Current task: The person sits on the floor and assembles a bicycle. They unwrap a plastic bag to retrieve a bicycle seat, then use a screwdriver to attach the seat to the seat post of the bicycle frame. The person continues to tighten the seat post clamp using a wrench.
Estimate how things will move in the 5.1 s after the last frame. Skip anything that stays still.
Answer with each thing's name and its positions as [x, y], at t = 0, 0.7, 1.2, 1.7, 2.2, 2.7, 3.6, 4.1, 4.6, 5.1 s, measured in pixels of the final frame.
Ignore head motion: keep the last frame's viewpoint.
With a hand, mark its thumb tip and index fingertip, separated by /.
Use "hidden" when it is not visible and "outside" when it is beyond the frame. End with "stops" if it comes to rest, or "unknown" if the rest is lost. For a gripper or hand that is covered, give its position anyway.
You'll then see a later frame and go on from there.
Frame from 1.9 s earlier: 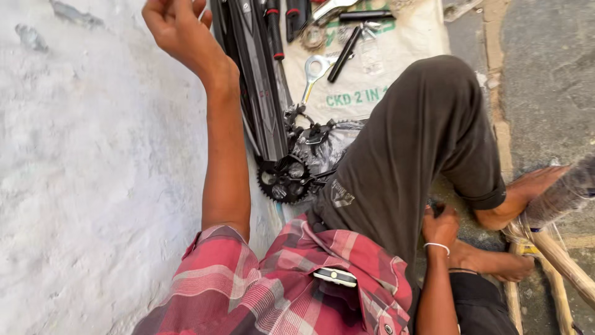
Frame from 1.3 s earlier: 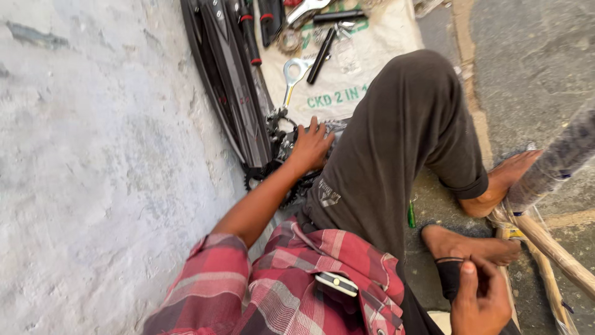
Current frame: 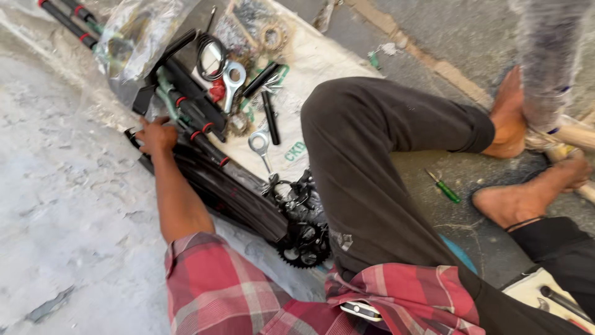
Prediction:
clear plastic bag: [144, 37] [92, 99] [319, 105] [568, 254] [562, 240] outside [580, 243] [565, 244] [580, 257] [570, 243]
silver water bottle: [139, 39] [106, 100] [319, 99] [568, 250] [555, 237] outside [583, 227] [571, 234] [581, 254] [571, 228]
black bottle cap: hidden hidden [419, 128] outside outside hidden hidden hidden hidden hidden
left hand: [174, 130]/[171, 116] [31, 110]/[38, 111] [128, 143]/[112, 96] [510, 160]/[513, 181] [502, 170]/[508, 185] [577, 212]/[564, 207] outside outside outside outside
right hand: [480, 214]/[490, 209] [491, 186]/[504, 177] outside outside outside outside outside outside outside outside

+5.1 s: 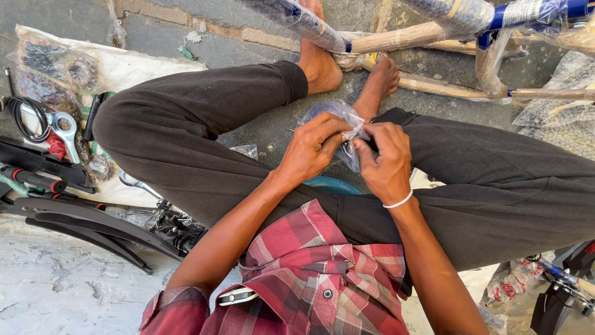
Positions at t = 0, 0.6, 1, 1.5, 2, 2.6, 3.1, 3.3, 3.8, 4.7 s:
clear plastic bag: [339, 126] [345, 123] [334, 123] [315, 125] [332, 125] [328, 126] [322, 121] [351, 128] [352, 135] [48, 130]
silver water bottle: [330, 114] [340, 119] [327, 115] [313, 119] [310, 117] [317, 122] [313, 117] [337, 124] [340, 135] [315, 149]
black bottle cap: hidden hidden hidden hidden hidden hidden hidden hidden [394, 159] [385, 170]
black bottle cage: hidden hidden hidden hidden hidden hidden hidden hidden [321, 136] [301, 156]
left hand: [344, 136]/[349, 126] [335, 130]/[334, 117] [328, 146]/[336, 114] [323, 113]/[304, 119] [311, 130]/[293, 124] [305, 135]/[317, 109] [312, 156]/[338, 131] [304, 121]/[307, 100] [287, 95]/[292, 81] [258, 176]/[227, 112]
right hand: [359, 140]/[364, 135] [373, 138]/[375, 132] [366, 136]/[361, 129] [358, 127]/[368, 111] [369, 125]/[374, 109] [371, 131]/[376, 116] [313, 146]/[317, 135] [334, 142]/[354, 106] [351, 179]/[378, 135] [382, 161]/[361, 147]

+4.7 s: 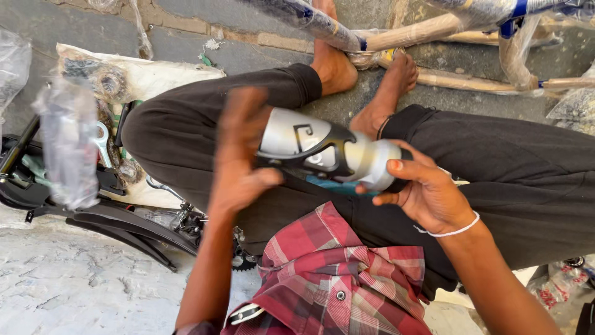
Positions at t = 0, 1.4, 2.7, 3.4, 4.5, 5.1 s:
silver water bottle: [325, 149] [364, 128] [351, 112] [331, 127] [327, 135] [327, 135]
black bottle cap: [400, 169] [426, 145] [461, 134] [397, 142] [392, 154] [401, 153]
black bottle cage: [311, 156] [339, 123] [355, 121] [320, 127] [317, 135] [315, 135]
left hand: [267, 178]/[237, 115] [330, 99]/[330, 88] [359, 130]/[353, 97] [305, 107]/[299, 96] [300, 111]/[294, 94] [294, 119]/[286, 95]
right hand: [395, 160]/[374, 146] [414, 164]/[419, 124] [447, 150]/[470, 119] [390, 161]/[397, 125] [399, 147]/[388, 137] [423, 157]/[400, 138]

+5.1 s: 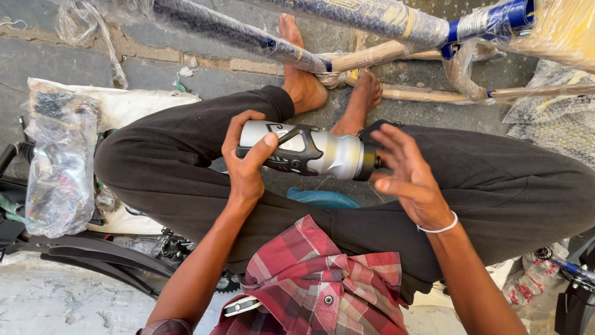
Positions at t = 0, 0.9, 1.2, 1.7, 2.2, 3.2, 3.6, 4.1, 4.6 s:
silver water bottle: [302, 150] [315, 158] [290, 142] [287, 168] hidden hidden hidden hidden hidden
black bottle cap: [369, 162] [371, 183] [332, 189] [323, 172] hidden hidden hidden hidden hidden
black bottle cage: [291, 151] [309, 158] [270, 132] [43, 157] [218, 104] [290, 148] [286, 148] [263, 165] [275, 192]
green-handled screwdriver: [315, 156] [315, 156] [315, 156] [315, 156] [315, 156] [315, 156] [315, 156] [330, 156] [364, 155]
small silver screw: hidden hidden hidden hidden hidden [316, 113] [298, 119] [266, 125] [282, 147]
left hand: [270, 137]/[262, 116] [301, 152]/[286, 116] [282, 135]/[286, 125] [5, 186]/[36, 140] [180, 94]/[221, 79] [304, 127]/[300, 106] [295, 121]/[293, 110] [262, 131]/[266, 121] [270, 149]/[284, 143]
right hand: [390, 164]/[371, 148] [373, 152]/[355, 157] [305, 195]/[329, 150] [313, 190]/[314, 157] [298, 146]/[298, 129] [322, 111]/[316, 109] [312, 115]/[301, 117] [297, 160]/[293, 151] [332, 160]/[344, 146]

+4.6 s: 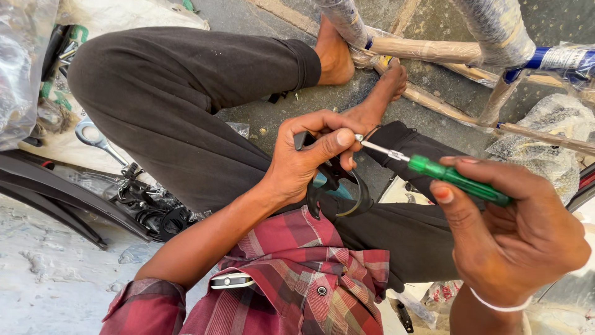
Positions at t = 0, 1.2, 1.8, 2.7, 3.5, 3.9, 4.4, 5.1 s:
black bottle cage: [335, 184] [341, 184] [341, 184] [346, 184] [348, 185] [348, 191] [344, 188] [336, 147]
green-handled screwdriver: [437, 170] [442, 169] [438, 171] [448, 172] [439, 177] [437, 181] [432, 169] [375, 120]
small silver screw: [358, 138] [365, 138] [364, 141] [371, 145] [370, 142] [371, 146] [367, 148] [346, 102]
left hand: [346, 136]/[357, 133] [356, 144]/[364, 136] [355, 145]/[361, 138] [363, 150]/[370, 138] [362, 146]/[369, 136] [362, 152]/[369, 142] [363, 157]/[370, 143] [349, 90]/[342, 111]
right hand: [447, 179]/[471, 169] [452, 174]/[472, 164] [443, 177]/[473, 170] [458, 173]/[486, 169] [446, 187]/[471, 184] [441, 193]/[475, 184] [445, 179]/[445, 165] [347, 120]/[360, 102]

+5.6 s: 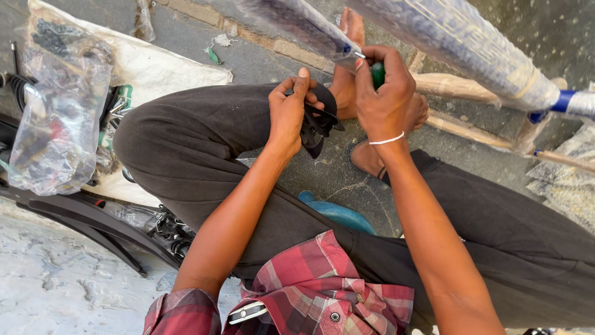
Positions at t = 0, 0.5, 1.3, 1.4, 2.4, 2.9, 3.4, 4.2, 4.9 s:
black bottle cage: [317, 121] [323, 119] [328, 145] [341, 158] [348, 131] [342, 121] [335, 112] [327, 105] [328, 106]
green-handled screwdriver: [377, 74] [365, 67] [413, 103] [400, 103] [389, 76] stops
small silver screw: [359, 55] [349, 47] [350, 50] [350, 50] [349, 51] [350, 51] [351, 51] [353, 49] [357, 50]
left hand: [306, 69]/[315, 85] [327, 74]/[306, 38] [342, 104]/[345, 101] [360, 118]/[363, 115] [353, 81]/[352, 79] [338, 72]/[328, 65] [339, 65]/[314, 31] [350, 59]/[318, 22] [352, 62]/[325, 27]
right hand: [360, 58]/[366, 52] [347, 50]/[352, 46] [415, 64]/[411, 80] [441, 65]/[420, 78] [402, 84]/[418, 75] [401, 84]/[415, 75] [401, 74]/[412, 74] [388, 87]/[405, 71] [376, 63]/[380, 81]

